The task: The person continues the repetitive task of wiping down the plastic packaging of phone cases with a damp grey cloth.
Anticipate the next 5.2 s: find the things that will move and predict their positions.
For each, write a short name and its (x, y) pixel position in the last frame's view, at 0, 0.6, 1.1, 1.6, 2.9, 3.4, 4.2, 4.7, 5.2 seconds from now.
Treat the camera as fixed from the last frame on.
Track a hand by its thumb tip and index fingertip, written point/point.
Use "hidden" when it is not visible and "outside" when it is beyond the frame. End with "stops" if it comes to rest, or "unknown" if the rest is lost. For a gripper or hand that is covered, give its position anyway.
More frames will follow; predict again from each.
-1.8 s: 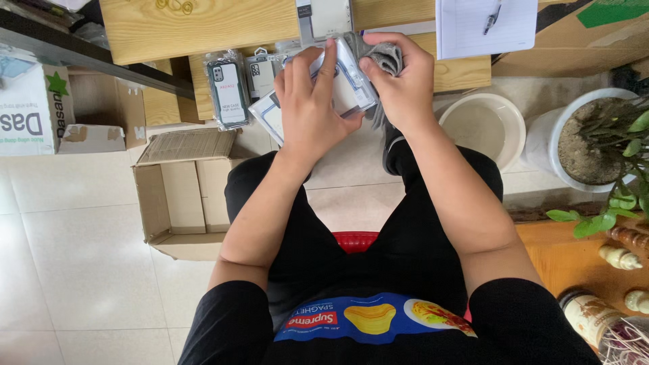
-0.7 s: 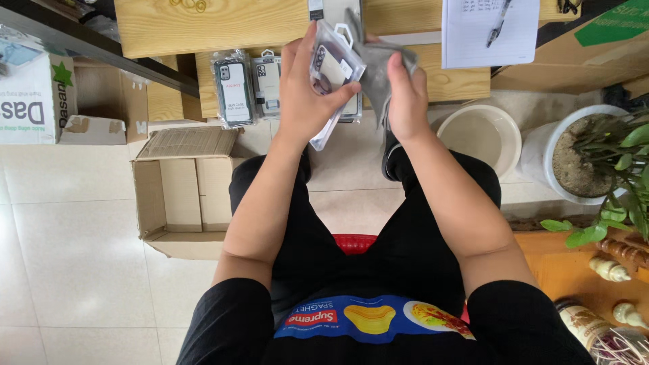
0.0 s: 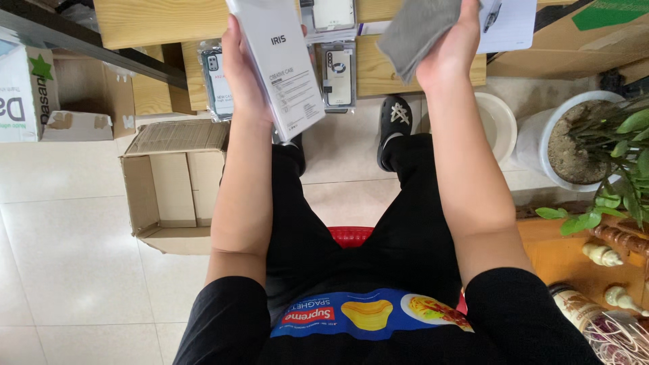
grey cloth: (418, 32) (394, 7) stops
IRIS phone case package marked A50: (281, 61) (290, 81) (320, 110) (342, 120) (340, 88) (342, 94) (315, 86) (347, 82) (350, 76)
white plastic hang tab: (308, 9) outside (339, 31) (362, 54) (372, 82) (379, 84) (395, 117) (366, 70) (370, 67)
left hand: (231, 25)/(285, 13) (231, 49)/(312, 21) (300, 63)/(356, 79) (331, 103)/(366, 45) (363, 145)/(361, 74) (362, 155)/(364, 74) (273, 107)/(293, 22) (345, 129)/(347, 44) (363, 138)/(349, 44)
right hand: outside (428, 0)/(461, 19) (360, 57)/(354, 49) (395, 54)/(384, 71) (377, 113)/(377, 72) (392, 117)/(381, 74) (426, 142)/(400, 87) (374, 102)/(373, 61) (373, 104)/(392, 35)

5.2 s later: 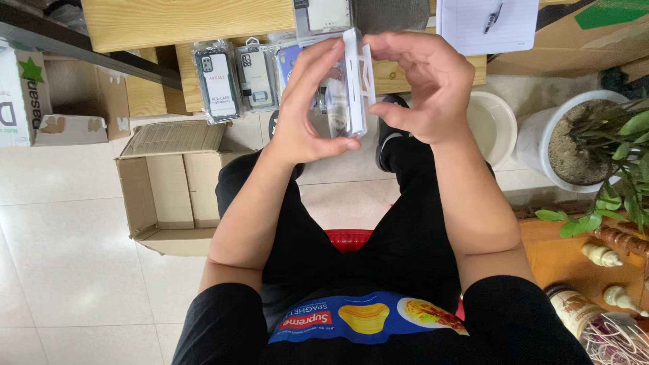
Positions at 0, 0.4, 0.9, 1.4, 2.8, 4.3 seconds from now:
IRIS phone case package marked A50: (345, 86) (337, 87) (334, 73) (330, 72) (337, 135) (338, 142)
white plastic hang tab: (366, 77) (346, 82) (355, 75) (370, 73) (339, 57) (350, 61)
left hand: (359, 150)/(344, 53) (372, 136)/(334, 44) (376, 99)/(331, 42) (375, 99)/(342, 44) (317, 113)/(354, 61) (326, 114)/(352, 49)
right hand: (370, 115)/(389, 44) (364, 107)/(377, 33) (368, 76)/(383, 33) (372, 73)/(382, 38) (360, 81)/(353, 84) (355, 87)/(375, 95)

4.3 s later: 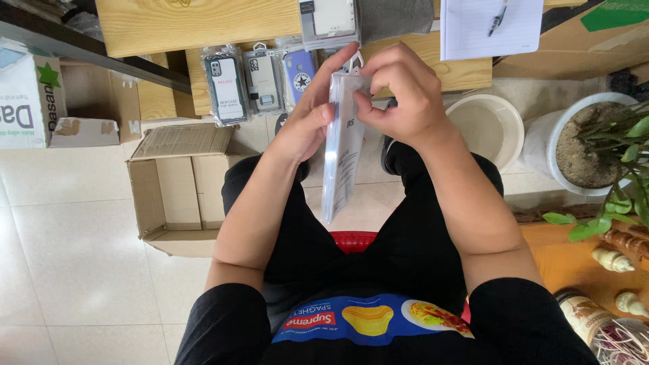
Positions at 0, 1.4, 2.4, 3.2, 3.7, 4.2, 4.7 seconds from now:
grey cloth: (398, 18) (399, 16) (319, 85) (350, 112) (367, 112) (359, 100) (365, 87)
IRIS phone case package marked A50: (343, 142) (285, 105) (301, 99) (229, 64) (278, 55) (308, 36) (319, 10)
white plastic hang tab: (354, 63) (284, 17) (302, 21) outside hidden hidden hidden
left hand: (330, 114)/(356, 52) (247, 69)/(310, 38) (265, 58)/(309, 30) (171, 38)/(232, 23) (293, 29)/outside (289, 18)/outside (300, 24)/(293, 5)
right hand: (360, 89)/(378, 96) (416, 9)/(428, 10) (296, 151)/(278, 100) (359, 100)/(338, 86) (363, 94)/(345, 97) (366, 72)/(348, 70) (374, 53)/(358, 43)

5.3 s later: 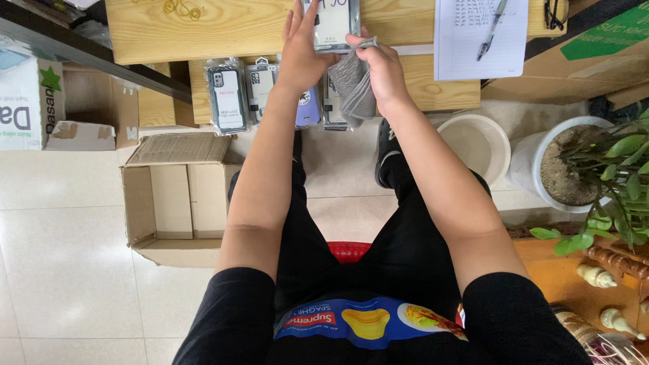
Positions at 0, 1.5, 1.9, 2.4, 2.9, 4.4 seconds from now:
grey cloth: (352, 83) (357, 66) (376, 64) (398, 80) (400, 69) (384, 78)
packaged phone case with blue ring: (334, 101) (334, 101) (334, 101) (334, 101) (341, 75) (321, 128)
left hand: (341, 61)/outside (333, 49)/(327, 51) (306, 41)/(305, 46) (352, 125)/(349, 143) (339, 119)/(339, 128) (315, 77)/(347, 80)
right hand: (362, 57)/(349, 40) (390, 68)/(365, 42) (421, 26)/(389, 30) (418, 57)/(405, 66) (412, 36)/(403, 45) (393, 93)/(383, 87)

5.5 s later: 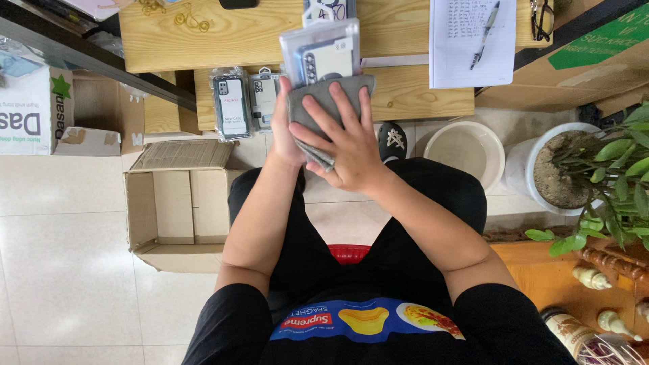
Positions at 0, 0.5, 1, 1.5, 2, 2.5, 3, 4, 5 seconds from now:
grey cloth: (330, 112) (339, 130) (371, 71) (351, 93) (309, 137) (396, 86) (367, 84) (316, 130) (365, 68)
packaged phone case with blue ring: (322, 79) (270, 67) (365, 137) (358, 110) (296, 78) (334, 98) (368, 128) (331, 92) (366, 124)
left hand: (282, 82)/(346, 73) (229, 62)/(286, 38) (340, 107)/(373, 100) (321, 100)/(349, 82) (247, 67)/(304, 42) (300, 81)/(347, 76) (331, 102)/(360, 83) (276, 78)/(334, 66) (331, 96)/(366, 88)
right hand: (307, 171)/(289, 133) (356, 148)/(354, 123) (359, 124)/(355, 65) (329, 150)/(313, 101) (299, 191)/(279, 159) (421, 106)/(395, 66) (337, 136)/(342, 76) (299, 188)/(284, 146) (357, 104)/(360, 55)

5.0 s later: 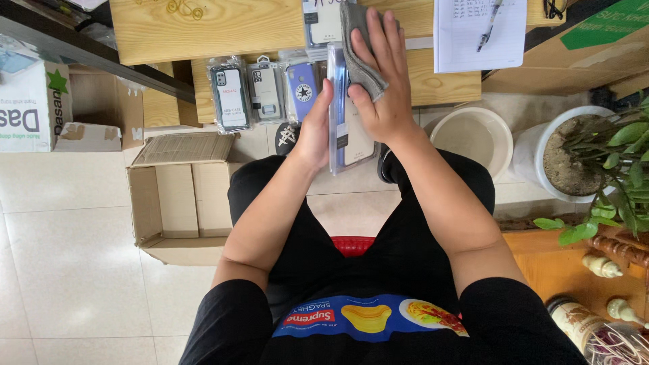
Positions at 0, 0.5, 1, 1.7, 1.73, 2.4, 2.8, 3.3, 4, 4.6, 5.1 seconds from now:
grey cloth: (362, 53) (320, 104) (358, 108) (358, 111) (357, 116) (406, 65) (364, 90) (364, 102) (347, 107) (352, 116) (374, 59)
packaged phone case with blue ring: (350, 114) (293, 72) (254, 57) (307, 74) (302, 71) (349, 92) (313, 73) (271, 57) (274, 59) (251, 50) (354, 120)
left hand: (327, 84)/(364, 75) (251, 57)/(307, 35) (201, 48)/(237, 21) (270, 56)/(293, 49) (265, 55)/(288, 49) (314, 76)/(319, 36) (269, 65)/(280, 29) (224, 59)/(224, 32) (229, 56)/(250, 50) (200, 56)/(251, 6) (333, 93)/(369, 74)
right hand: (354, 92)/(356, 39) (311, 150)/(298, 113) (397, 96)/(372, 87) (370, 133)/(341, 98) (368, 137)/(339, 103) (437, 73)/(406, 27) (359, 106)/(353, 64) (403, 84)/(378, 82) (345, 125)/(333, 89) (383, 94)/(363, 106) (354, 116)/(359, 50)

